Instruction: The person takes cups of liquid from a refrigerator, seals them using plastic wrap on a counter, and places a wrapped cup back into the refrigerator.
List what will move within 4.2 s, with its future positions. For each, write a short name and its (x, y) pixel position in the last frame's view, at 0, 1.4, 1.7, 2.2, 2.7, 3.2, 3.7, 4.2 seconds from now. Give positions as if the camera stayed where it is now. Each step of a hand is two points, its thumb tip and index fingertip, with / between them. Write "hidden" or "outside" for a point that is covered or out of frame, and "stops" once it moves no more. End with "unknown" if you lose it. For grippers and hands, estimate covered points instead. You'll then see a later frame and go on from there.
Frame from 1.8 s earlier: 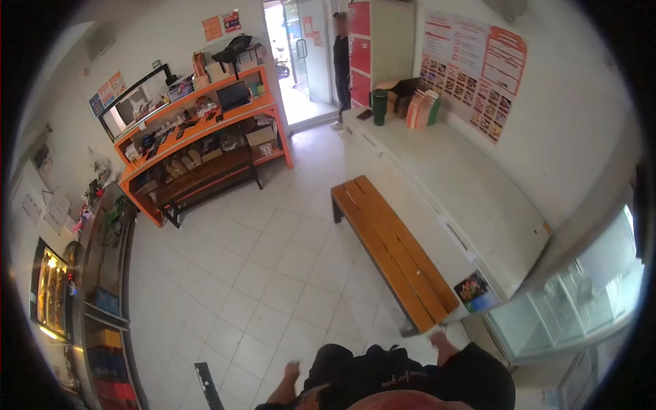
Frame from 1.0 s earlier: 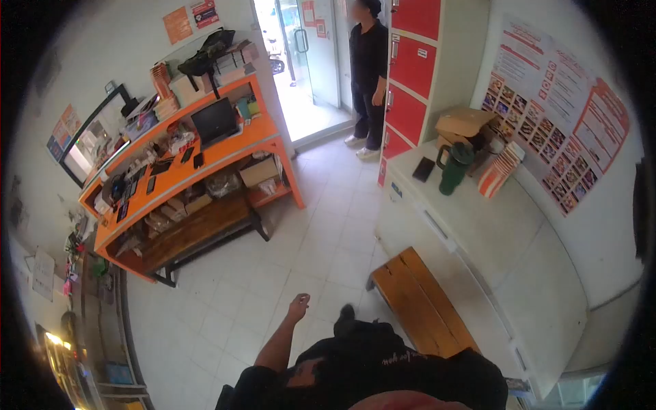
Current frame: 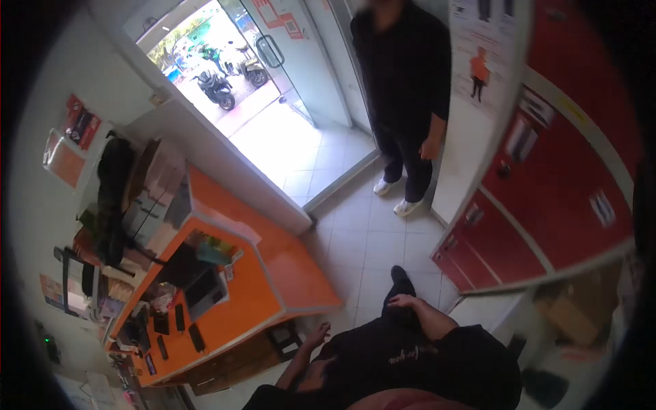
left hand: (328, 325)/(328, 326) (348, 300)/(350, 308) (353, 364)/(357, 368) outside outside unknown
right hand: (385, 302)/(388, 302) (304, 208)/(312, 219) (349, 322)/(358, 309) (327, 405)/(333, 388) outside outside unknown

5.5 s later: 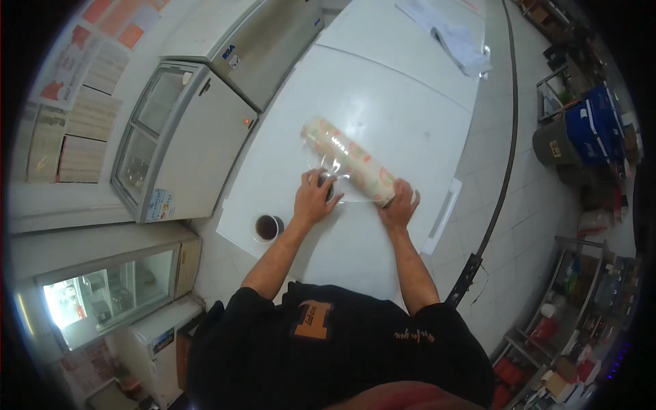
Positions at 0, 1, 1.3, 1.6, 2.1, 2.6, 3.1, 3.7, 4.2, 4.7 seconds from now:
roll of plastic wrap with orange print: (350, 161) (354, 186) (357, 194) (353, 188) (354, 168) (358, 179) stops
plastic cup of dark liquid: (326, 187) (324, 219) (323, 223) (323, 222) (320, 231) (313, 236) (314, 228) stops
left hand: (342, 196)/(336, 179) (327, 230)/(336, 215) (329, 235)/(335, 218) (334, 235)/(331, 207) (332, 236)/(326, 213) (338, 240)/(323, 209) (319, 189)/(319, 192) (317, 192)/(317, 198) (317, 190)/(321, 188) (314, 190)/(318, 193)
right hand: (375, 201)/(394, 181) (387, 224)/(398, 201) (392, 236)/(399, 209) (376, 217)/(379, 186) (337, 176)/(348, 140) (334, 182)/(323, 167) (319, 190)/(311, 184) (319, 181)/(321, 178) (324, 179)/(325, 175) (332, 175)/(333, 172)

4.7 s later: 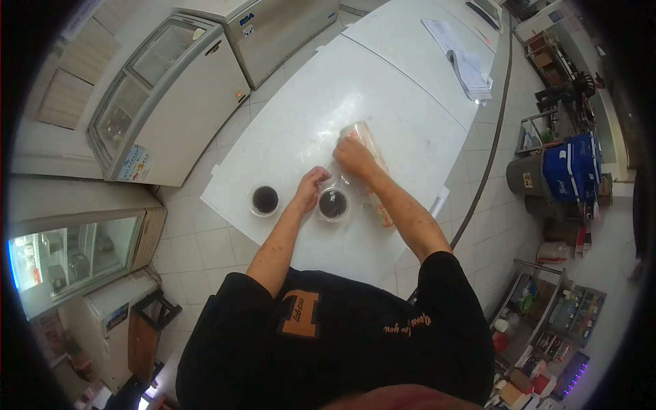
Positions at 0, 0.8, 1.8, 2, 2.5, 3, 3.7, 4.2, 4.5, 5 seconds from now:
plastic cup of dark liquid: (332, 204) (344, 197) (334, 210) (333, 209) (334, 211) (337, 214) (345, 221) (342, 221) stops
left hand: (322, 170)/(326, 173) (358, 203)/(345, 170) (341, 218)/(331, 194) (343, 216)/(329, 195) (345, 213)/(325, 196) (343, 211)/(321, 198) (338, 231)/(352, 207) (346, 218)/(335, 199) (344, 214)/(329, 198) (341, 209)/(320, 196)
right hand: (341, 159)/(342, 156) (341, 160)/(342, 155) (352, 203)/(346, 198) (352, 206)/(347, 203) (353, 211)/(354, 209) (358, 212)/(360, 209) (355, 213)/(357, 211) (361, 213)/(362, 209) (359, 216)/(361, 212) (364, 219)/(365, 215)

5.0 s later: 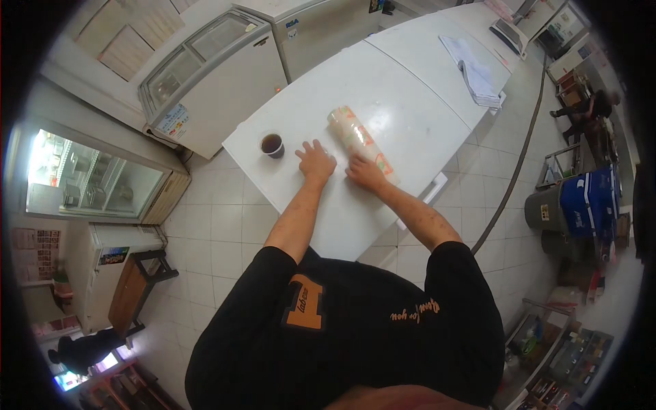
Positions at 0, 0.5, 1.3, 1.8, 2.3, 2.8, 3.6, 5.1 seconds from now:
plastic cup of dark liquid: (324, 164) (323, 163) (310, 162) (307, 163) (311, 168) (312, 169) (204, 281) (88, 317)
glass refrigerator door: (94, 176) (94, 176) (94, 176) (94, 176) (94, 176) (94, 176) (94, 176) (76, 176)
left hand: (331, 159)/(315, 145) (330, 173)/(334, 158) (322, 176)/(306, 142) (313, 173)/(307, 152) (311, 176)/(310, 153) (319, 177)/(312, 154) (215, 293)/(206, 267) (90, 314)/(85, 313)
right hand: (352, 175)/(354, 173) (356, 178)/(356, 177) (339, 167)/(339, 160) (315, 145)/(316, 150) (322, 154)/(328, 159) (331, 182)/(327, 178) (219, 277)/(215, 265) (24, 222)/(22, 211)

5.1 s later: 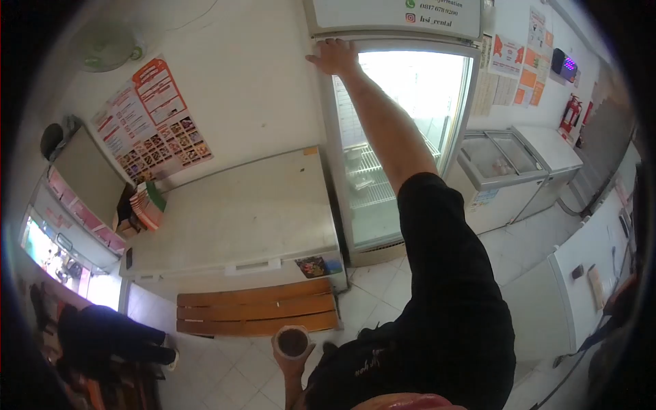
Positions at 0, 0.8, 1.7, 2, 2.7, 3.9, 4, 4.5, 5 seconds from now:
plastic cup of dark liquid: (292, 343) (299, 241) (386, 92) (378, 93) hidden hidden hidden hidden hidden
glass refrigerator door: (398, 143) (443, 176) (526, 175) (498, 183) (409, 153) stops
left hand: (315, 345)/(287, 330) (311, 252)/(301, 228) (397, 94)/(387, 88) (387, 93)/(381, 91) (369, 165)/(340, 137) (602, 259)/(604, 254) (606, 257)/(607, 256) (593, 280)/(590, 285) (594, 277)/(593, 280)
right hand: (309, 57)/(321, 44) (447, 83)/(452, 79) (606, 173)/(599, 160) (576, 147)/(575, 137) (458, 281)/(466, 275) (582, 341)/(580, 340) (592, 331)/(590, 330) (603, 309)/(600, 310) (602, 299)/(600, 300)

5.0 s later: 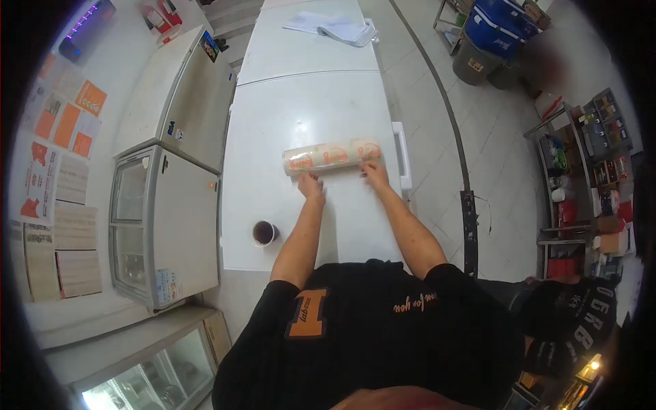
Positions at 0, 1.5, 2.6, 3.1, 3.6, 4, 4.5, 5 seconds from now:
roll of plastic wrap with orange print: (332, 156) (186, 222) stops
left hand: (306, 167)/(310, 171) (207, 117)/(206, 121) (187, 213)/(193, 215) (191, 235)/(196, 235) (192, 248)/(196, 249) (201, 258)/(203, 257) (246, 251)/(241, 249) (248, 252)/(228, 223)
right hand: (360, 163)/(359, 166) (303, 115)/(305, 120) (276, 224)/(278, 232) (273, 245)/(277, 251) (276, 266)/(276, 270) (282, 282)/(289, 287) (297, 262)/(303, 263) (279, 254)/(287, 226)

